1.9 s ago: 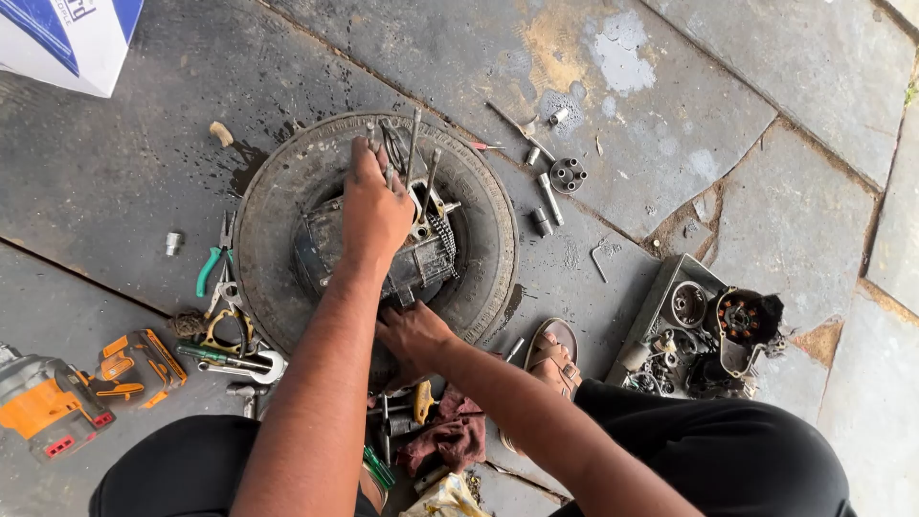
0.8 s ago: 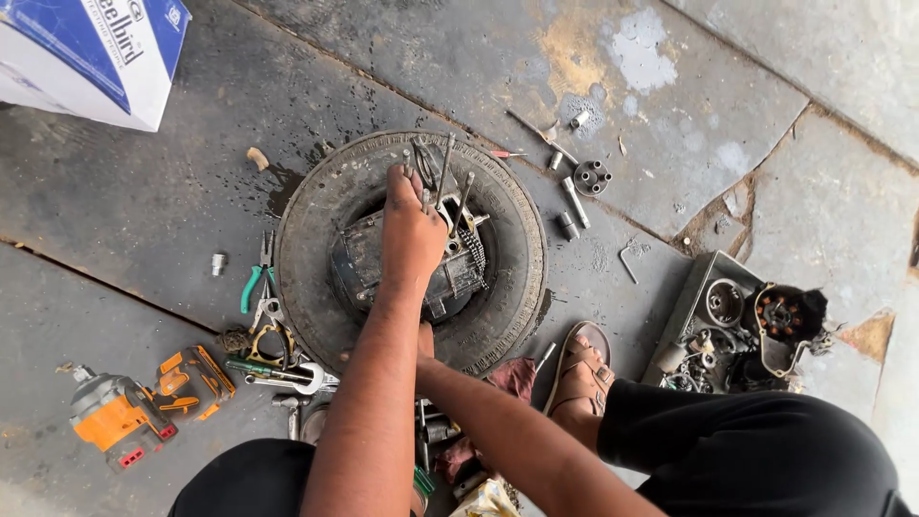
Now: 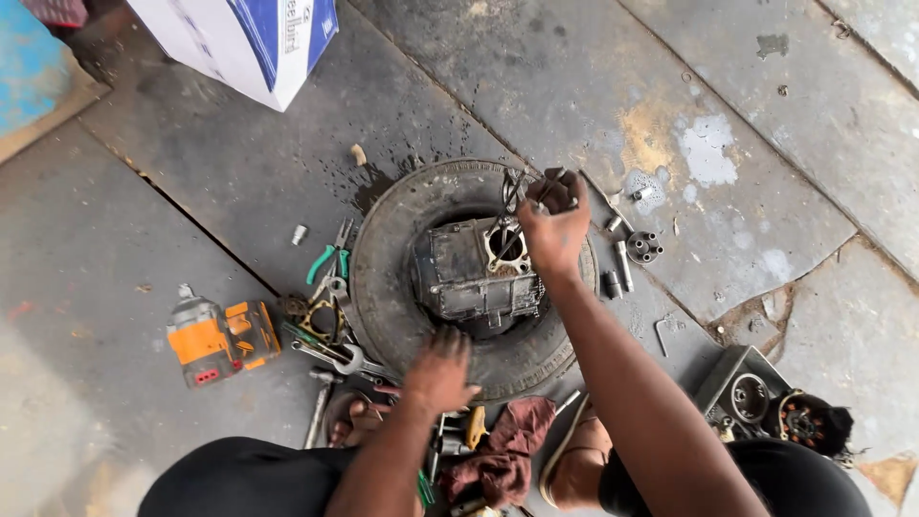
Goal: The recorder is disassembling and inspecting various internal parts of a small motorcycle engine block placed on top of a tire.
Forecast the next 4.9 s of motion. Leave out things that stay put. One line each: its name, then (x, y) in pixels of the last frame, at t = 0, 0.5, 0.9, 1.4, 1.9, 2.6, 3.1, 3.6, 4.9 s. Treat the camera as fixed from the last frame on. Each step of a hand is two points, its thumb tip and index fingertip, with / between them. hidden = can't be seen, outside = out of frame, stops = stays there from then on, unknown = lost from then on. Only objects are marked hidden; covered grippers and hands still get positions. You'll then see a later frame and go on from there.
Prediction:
motorcycle engine block with long studs: (478, 270) (500, 271) (525, 277) (521, 296) (519, 257) (495, 232) (498, 204) (510, 196) (568, 320)
worn rubber tire: (472, 279) (463, 286) (466, 289) (454, 308) (466, 283) (464, 271) (456, 259) (466, 238) (510, 307)
left hand: (472, 379)/(472, 337) (445, 418)/(453, 340) (460, 422)/(458, 348) (452, 435)/(448, 380) (433, 397)/(450, 328) (471, 333)/(422, 299) (480, 316)/(434, 289) (485, 313)/(434, 287) (557, 266)/(549, 261)
right hand: (529, 202)/(545, 180) (519, 242)/(541, 229) (523, 237)/(540, 226) (544, 234)/(556, 216) (556, 182)/(583, 181) (559, 163)/(597, 163) (547, 143)/(556, 148) (532, 184)/(551, 166) (569, 376)/(597, 356)

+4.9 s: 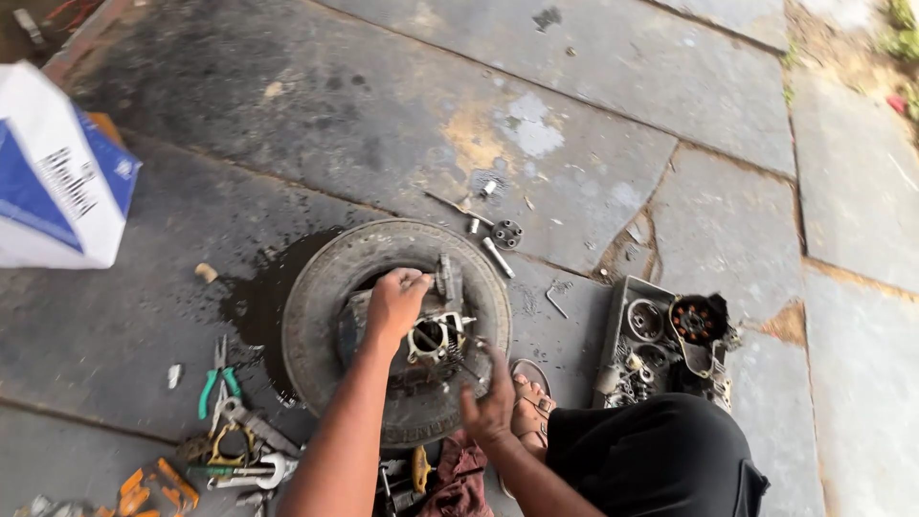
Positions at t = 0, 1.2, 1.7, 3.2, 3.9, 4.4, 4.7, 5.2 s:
motorcycle engine block with long studs: (406, 333) (383, 339) (366, 336) stops
worn rubber tire: (396, 333) (365, 365) (369, 362) (384, 314) (382, 311) (380, 309) (388, 311) (391, 313)
left hand: (421, 279)/(416, 276) (415, 297)/(401, 288) (292, 406)/(276, 406) (369, 409)/(345, 434) (372, 402)/(341, 423) (372, 401)/(342, 426) (382, 399)/(357, 429) (348, 360)/(352, 365)
right hand: (468, 372)/(486, 343) (450, 369)/(468, 339) (461, 363)/(475, 341) (469, 328)/(479, 314) (434, 379)/(454, 336) (430, 390)/(451, 338) (483, 332)/(494, 300) (596, 319)/(602, 268)

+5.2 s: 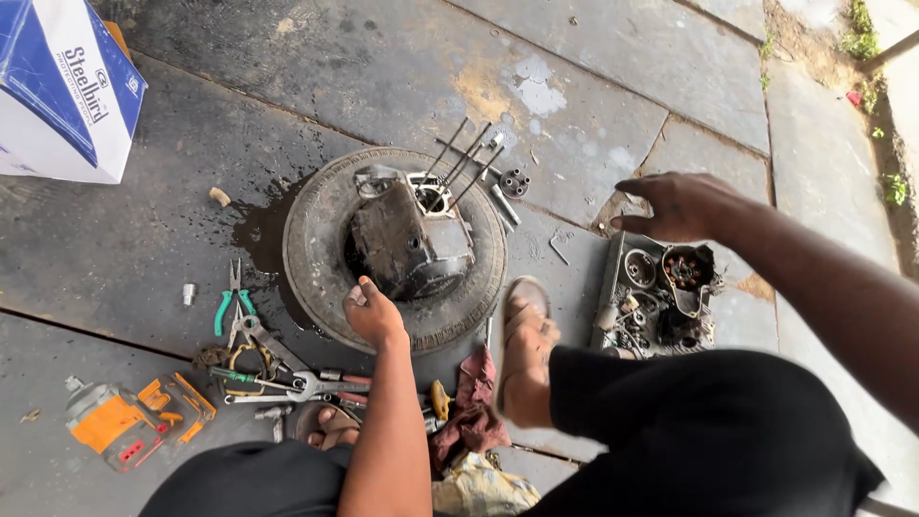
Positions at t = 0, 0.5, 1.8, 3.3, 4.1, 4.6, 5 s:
motorcycle engine block with long studs: (411, 237) (411, 193) (418, 152) (377, 163) (400, 131) (401, 113) (392, 129)
flat steel ring spanner: (276, 346) (276, 346) (276, 346) (276, 346) (290, 363) (300, 375) (186, 257)
left hand: (361, 277)/(362, 287) (364, 243)/(380, 262) (372, 211)/(392, 223) (477, 456)/(480, 436) (229, 362)/(232, 359) (273, 410)/(271, 406) (166, 302)/(169, 278)
right hand: (613, 226)/(617, 187) (484, 174)/(485, 145) (413, 102)/(435, 115) (391, 74)/(426, 74) (403, 80)/(423, 78) (392, 74)/(408, 80) (389, 78)/(410, 72)

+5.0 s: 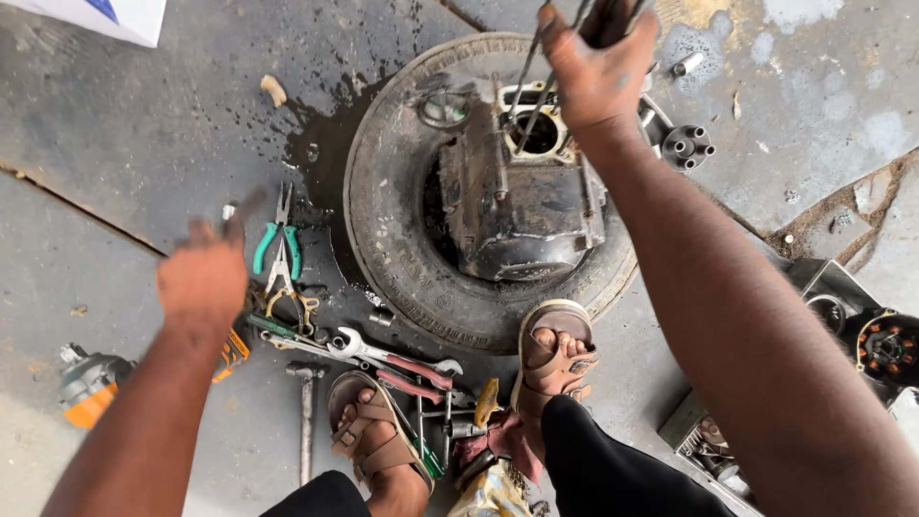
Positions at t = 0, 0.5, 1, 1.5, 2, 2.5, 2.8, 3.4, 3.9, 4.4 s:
motorcycle engine block with long studs: (520, 194) (524, 194) (529, 193) (541, 190) (548, 197) (539, 199) (540, 196) (533, 177) (528, 201) (506, 210)
flat steel ring spanner: (247, 208) (360, 252) (482, 299) (479, 302) (475, 305) (487, 300) (478, 286) (470, 318) (445, 357) hidden
green-handled needle-nose pliers: (279, 233) (215, 274) (191, 279) stops
left hand: (226, 255)/(231, 222) (183, 288)/(178, 270) (475, 345)/(475, 312) (495, 297)/(490, 301) (476, 339)/(458, 330) (495, 327)/(481, 328) (486, 320)/(477, 325) (478, 346)/(464, 345) (445, 385)/(434, 382) unknown
right hand: (547, 26)/outside (550, 13)/(578, 8) (540, 23)/(574, 31) (517, 32)/(555, 39) (521, 30)/(552, 10) (522, 29)/(553, 8) (521, 29)/(553, 7) outside outside outside/(602, 19)

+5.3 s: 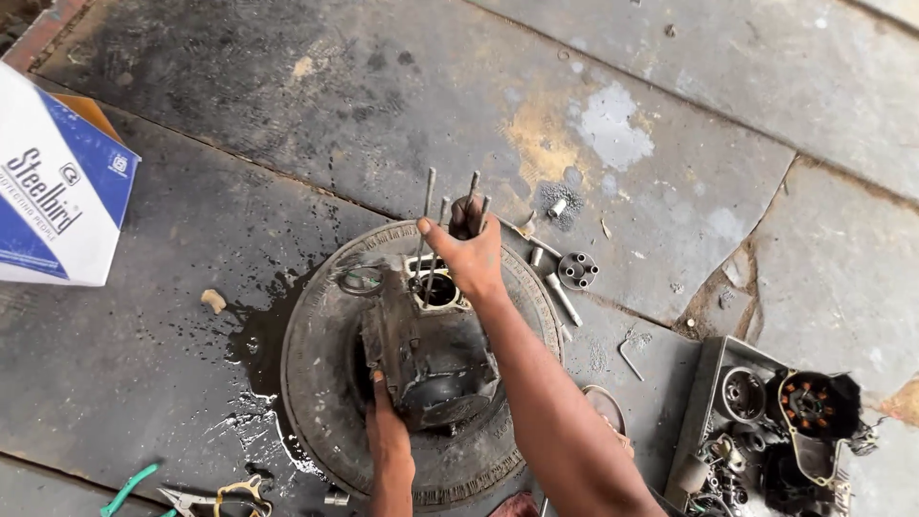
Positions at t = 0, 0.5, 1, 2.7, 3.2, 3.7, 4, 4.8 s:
motorcycle engine block with long studs: (431, 349) (450, 350) (464, 417) (447, 467) outside outside outside (498, 447)
right hand: (417, 225)/(454, 232) (418, 195)/(459, 213) (548, 256)/(561, 275) (525, 360)/(551, 334) outside outside (437, 500)/(454, 419) (563, 353)/(574, 338)

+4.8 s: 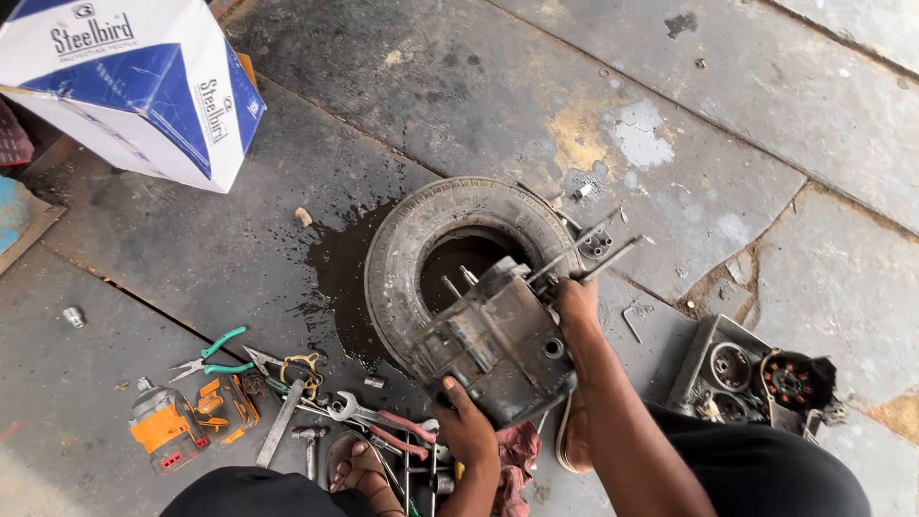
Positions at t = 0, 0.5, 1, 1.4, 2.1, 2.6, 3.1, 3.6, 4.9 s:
left hand: (448, 379)/(437, 395) (443, 375)/(435, 393) (445, 377)/(418, 390) (398, 387)/(401, 394) (388, 352)/(394, 357) (306, 316)/(303, 314) (388, 386)/(385, 378) (408, 385)/(418, 397) (429, 414)/(419, 417)
right hand: (560, 282)/(571, 272) (567, 299)/(573, 293) (569, 299)/(578, 287) (577, 297)/(588, 283) (581, 296)/(590, 282) (578, 298)/(587, 285) (583, 298)/(594, 285) (580, 298)/(591, 285) (579, 290)/(591, 277)

